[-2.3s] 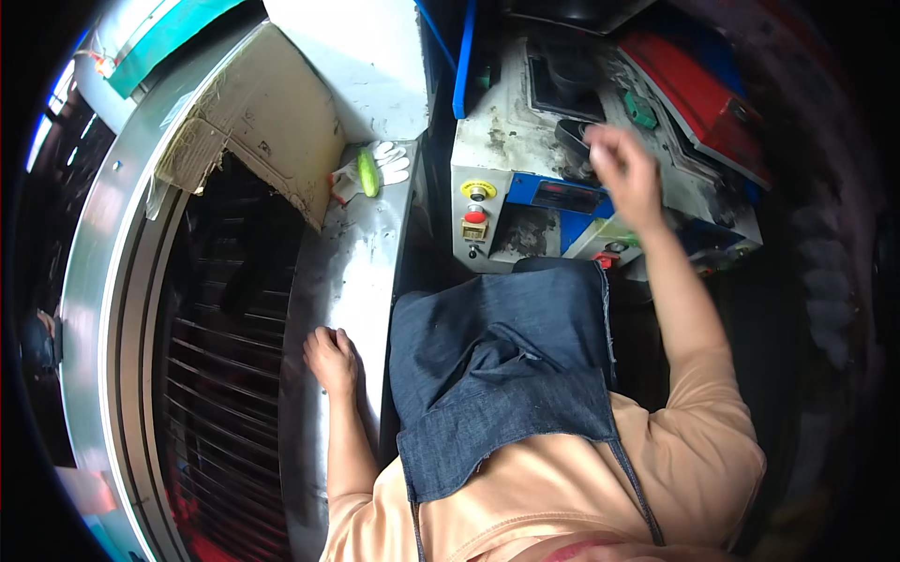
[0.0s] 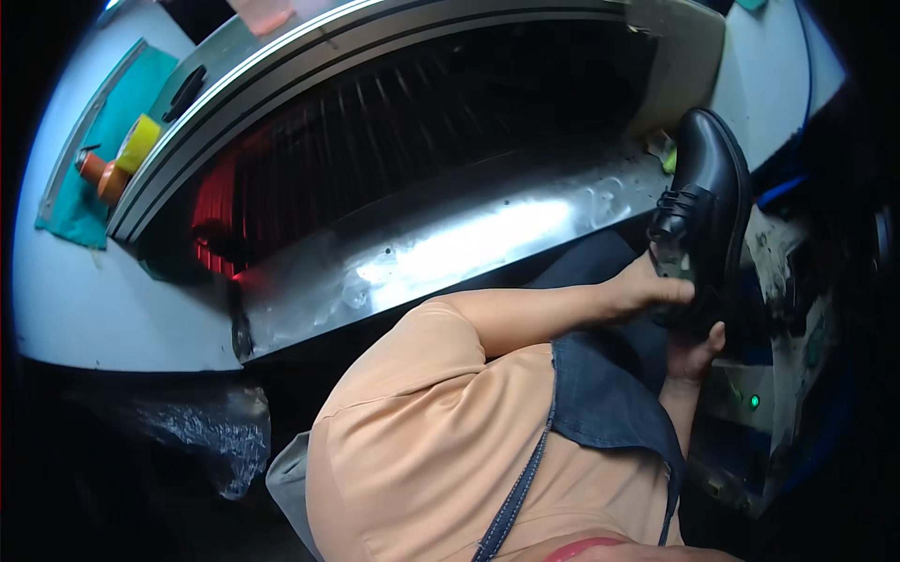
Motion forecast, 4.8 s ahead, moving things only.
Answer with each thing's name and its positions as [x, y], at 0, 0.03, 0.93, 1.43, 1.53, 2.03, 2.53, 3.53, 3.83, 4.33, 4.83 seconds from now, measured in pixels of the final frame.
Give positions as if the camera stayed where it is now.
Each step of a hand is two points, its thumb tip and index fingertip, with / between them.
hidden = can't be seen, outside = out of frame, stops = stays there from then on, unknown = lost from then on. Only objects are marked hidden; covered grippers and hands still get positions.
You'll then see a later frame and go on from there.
black leather lace-up shoe: [703, 218] [691, 212] [279, 170] [332, 136] [345, 128] [435, 86] hidden hidden hidden hidden hidden
black leather lace-up shoe: hidden hidden hidden [839, 386] [839, 386] [828, 385] [823, 422] [730, 319] [724, 308] [712, 304] [728, 318]
left hand: [683, 288]/[686, 233] [680, 273]/[684, 239] [295, 181]/[283, 182] [502, 173]/[504, 156] [552, 197]/[559, 183] [565, 218]/[571, 203] [563, 215]/[564, 197] [740, 325]/[742, 256] [740, 297]/[736, 242] [709, 222]/[714, 232] [714, 242]/[737, 244]
right hand: [727, 326]/[706, 281] [718, 316]/[696, 273] [709, 303]/[684, 293] [727, 337]/[725, 322] [769, 355]/[769, 341] [809, 392]/[831, 397] [821, 462]/[821, 449] [701, 337]/[667, 315] [695, 346]/[660, 331] [693, 346]/[657, 330] [701, 365]/[667, 348]

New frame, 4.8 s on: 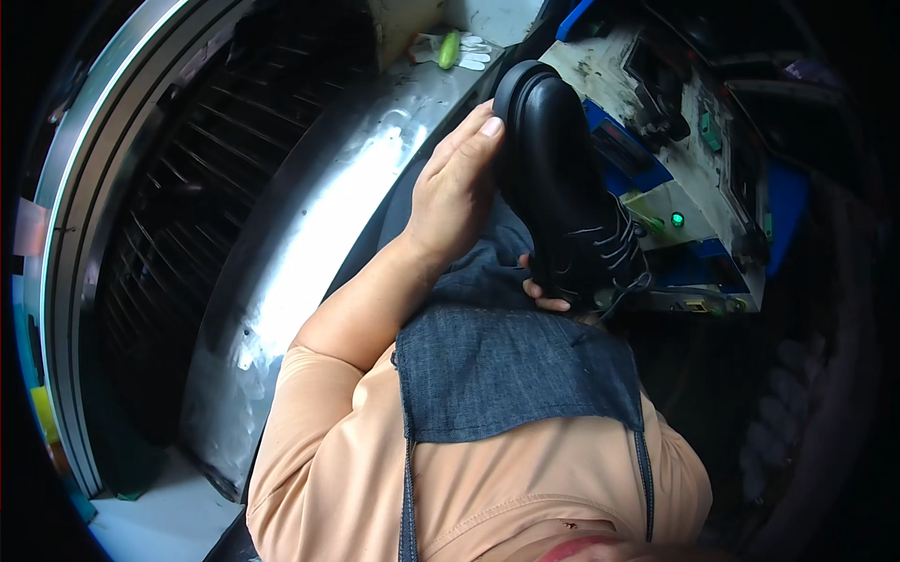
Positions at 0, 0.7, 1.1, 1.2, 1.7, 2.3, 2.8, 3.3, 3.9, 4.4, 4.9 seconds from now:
black leather lace-up shoe: [565, 197] [381, 127] [177, 267] [141, 286] hidden hidden hidden hidden hidden hidden hidden
black leather lace-up shoe: hidden hidden hidden hidden hidden [156, 214] [440, 138] [536, 204] [692, 62] [665, 61] [666, 61]
left hand: [493, 119]/[533, 99] [433, 173]/[432, 126] [185, 263]/[185, 258] [164, 278]/[162, 273] [167, 232]/[140, 240] [166, 204]/[168, 215] [380, 202]/[418, 107] [482, 228]/[595, 213] [416, 132]/[409, 114] stops
right hand: [591, 232]/[539, 243] [535, 174]/[486, 153] [526, 167]/[486, 173] [532, 170]/[497, 179] [538, 185]/[514, 195] [552, 206]/[530, 209] [573, 118]/[476, 146] [634, 237]/[568, 207] [723, 83]/[714, 77] [648, 67]/[673, 52] [649, 66]/[674, 51]

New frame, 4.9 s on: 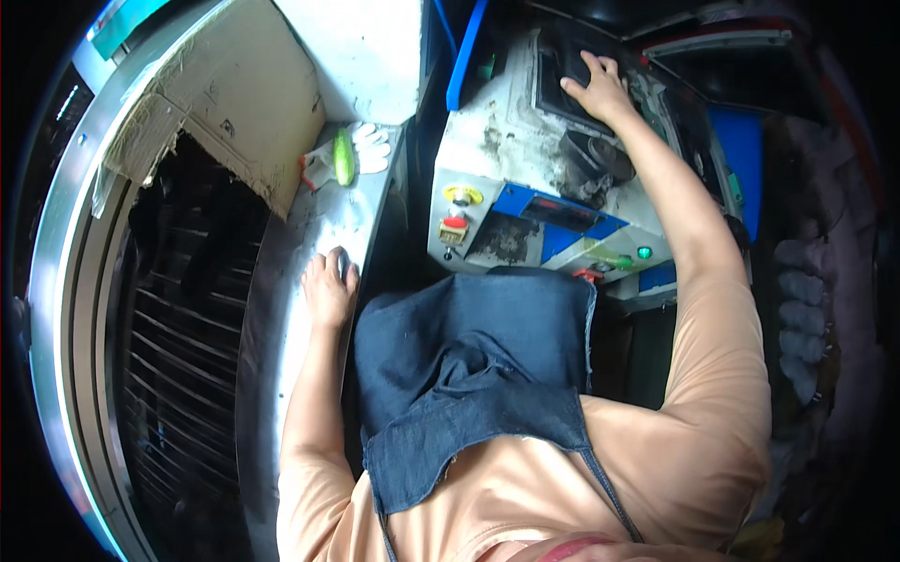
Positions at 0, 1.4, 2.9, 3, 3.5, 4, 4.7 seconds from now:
left hand: [352, 268]/[339, 250] [357, 266]/[346, 276] [328, 289]/[319, 294] [329, 290]/[320, 293] [326, 291]/[317, 293] [321, 293]/[315, 299] [339, 287]/[333, 290]
right hand: [563, 83]/[585, 51] [574, 301]/[570, 300] [558, 309]/[555, 312] [558, 309]/[556, 311] [554, 312]/[556, 312] [555, 309]/[555, 310] [567, 300]/[561, 301]

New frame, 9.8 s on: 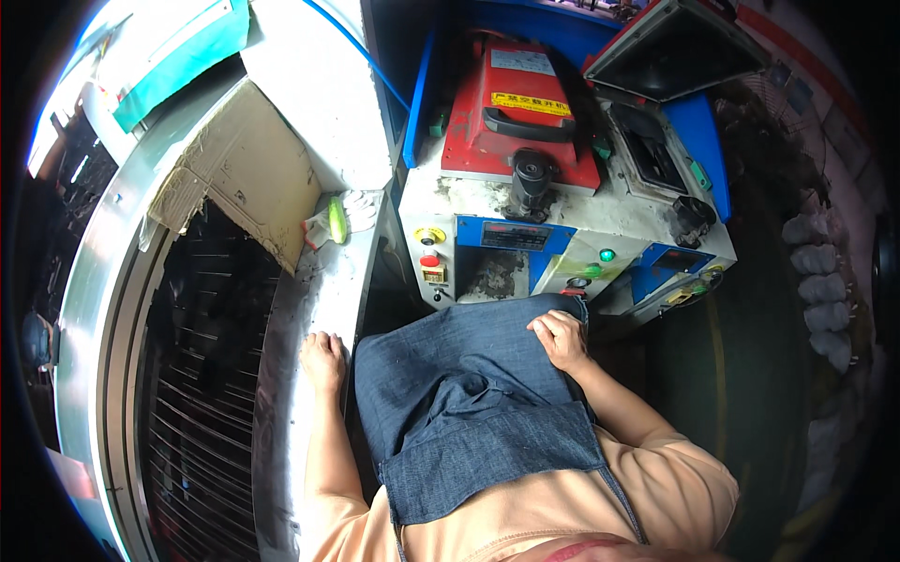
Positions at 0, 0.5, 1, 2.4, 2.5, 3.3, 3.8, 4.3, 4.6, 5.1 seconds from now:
black leather lace-up shoe: hidden hidden hidden hidden hidden hidden hidden hidden [322, 346] [580, 318]
right hand: [535, 322]/[536, 327] [537, 323]/[536, 327] [536, 323]/[536, 328] [544, 318]/[541, 323] [543, 315]/[540, 320] [528, 304]/[528, 307] [544, 306]/[547, 313] [514, 306]/[507, 317] [470, 274]/[414, 312] [656, 332]/[603, 310]

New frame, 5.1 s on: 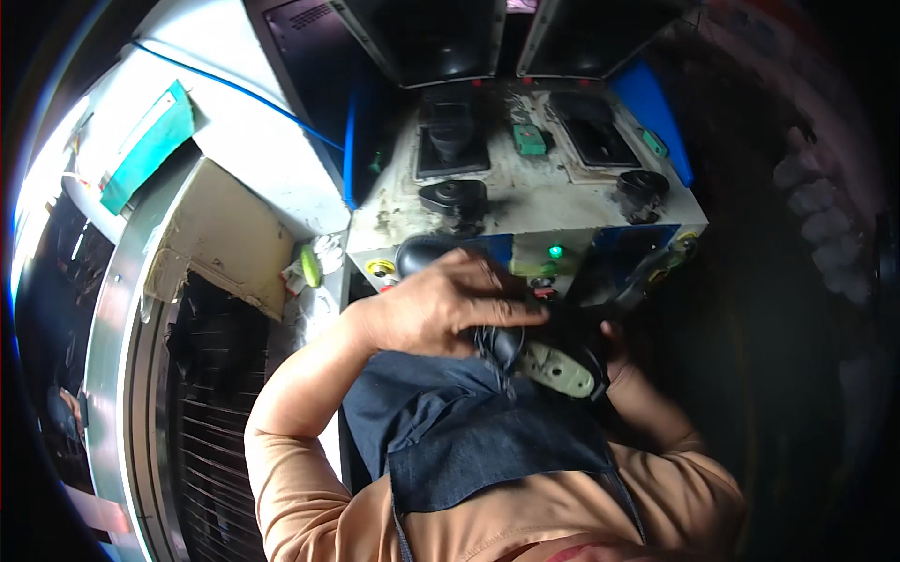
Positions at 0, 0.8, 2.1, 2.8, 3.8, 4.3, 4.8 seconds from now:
black leather lace-up shoe: [449, 126] [449, 126] [449, 126] [449, 126] [449, 126] [459, 125] [466, 110]
black leather lace-up shoe: [506, 326] [591, 118] [596, 131] hidden hidden hidden hidden
left hand: [464, 350]/[538, 305] [333, 354]/[323, 346] [552, 281]/[551, 284] [384, 306]/[383, 321] [339, 378]/[328, 357] stops
right hand: [604, 324]/[547, 310] [603, 128]/[600, 99] [668, 264]/[668, 265] [614, 343]/[610, 346] [475, 330]/[478, 331] [443, 142]/[470, 108] [484, 96]/[482, 106]

